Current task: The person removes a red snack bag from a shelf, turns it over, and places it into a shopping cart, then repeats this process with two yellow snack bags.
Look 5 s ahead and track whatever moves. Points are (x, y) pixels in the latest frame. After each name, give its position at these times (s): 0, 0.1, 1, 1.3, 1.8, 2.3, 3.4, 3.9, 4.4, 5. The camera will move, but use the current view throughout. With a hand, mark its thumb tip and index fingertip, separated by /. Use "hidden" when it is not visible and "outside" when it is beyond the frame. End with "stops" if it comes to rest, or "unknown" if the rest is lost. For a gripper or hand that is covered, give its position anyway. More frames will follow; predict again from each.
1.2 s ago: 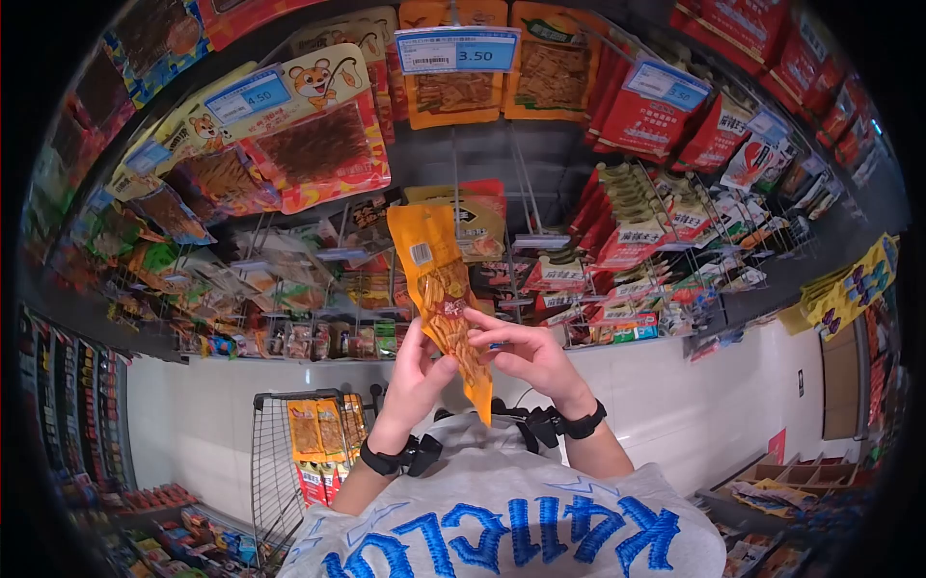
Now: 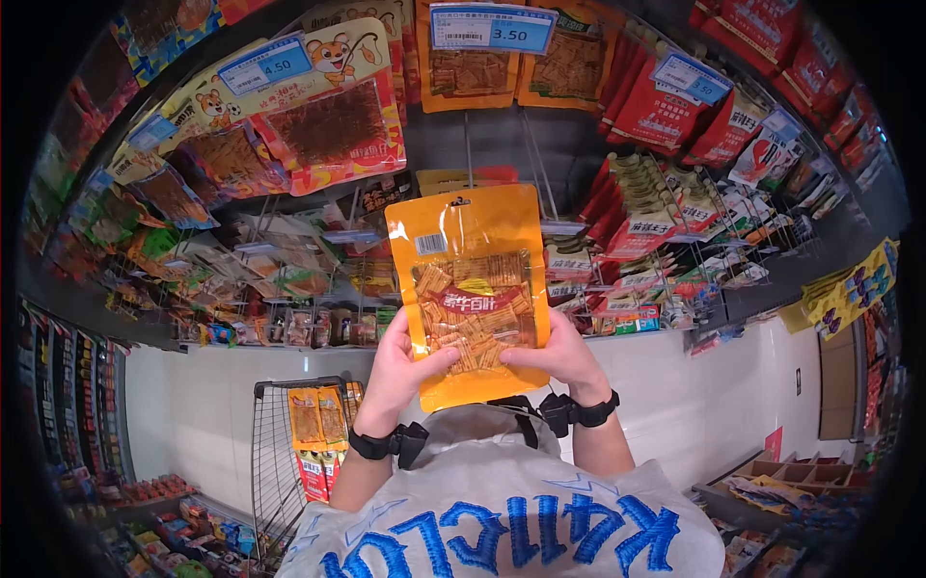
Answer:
yellow snack bag: (470, 293) (469, 292) (423, 278) (443, 280) (482, 291) (478, 329) (517, 338) (490, 299) (377, 408) (302, 511)
left hand: (456, 351)/(443, 307) (456, 349)/(440, 301) (422, 346)/(416, 292) (418, 350)/(415, 303) (448, 335)/(435, 293) (437, 334)/(435, 312) (434, 301)/(472, 315) (424, 334)/(456, 329) (339, 437)/(348, 423) (279, 529)/(274, 509)
right hand: (505, 356)/(498, 311) (505, 352)/(498, 309) (497, 360)/(477, 326) (541, 294)/(539, 261) (532, 303)/(524, 274) (532, 324)/(522, 314) (566, 303)/(547, 293) (557, 302)/(530, 310) (430, 368)/(408, 368) (306, 456)/(301, 421)

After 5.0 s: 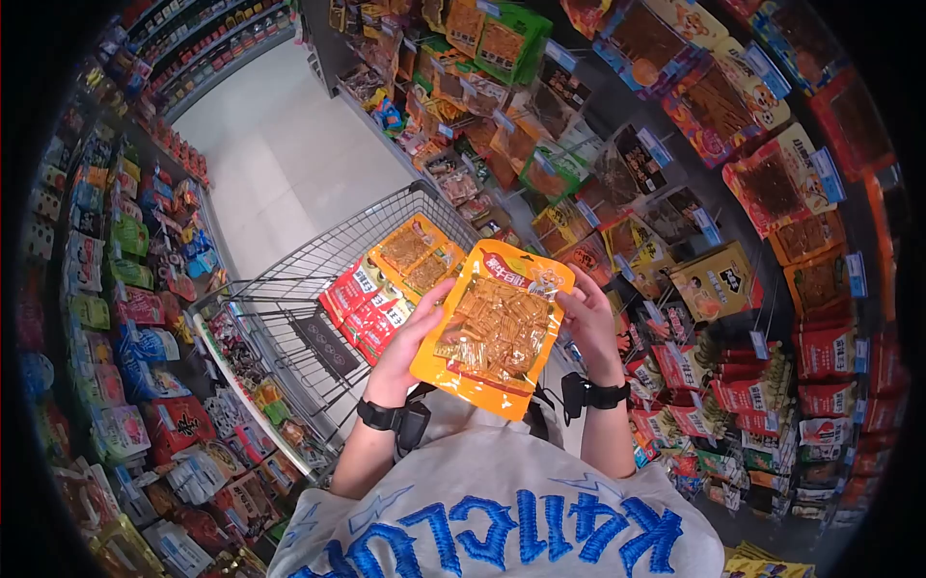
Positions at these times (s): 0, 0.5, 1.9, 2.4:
yellow snack bag: (496, 328) (408, 254) (438, 264) (443, 272)
left hand: (451, 318)/(460, 295) (378, 298)/(364, 292) (434, 307)/(428, 306) (414, 362)/(415, 349)
right hand: (562, 294)/(571, 265) (449, 229)/(458, 217) (438, 281)/(439, 282) (445, 326)/(443, 317)

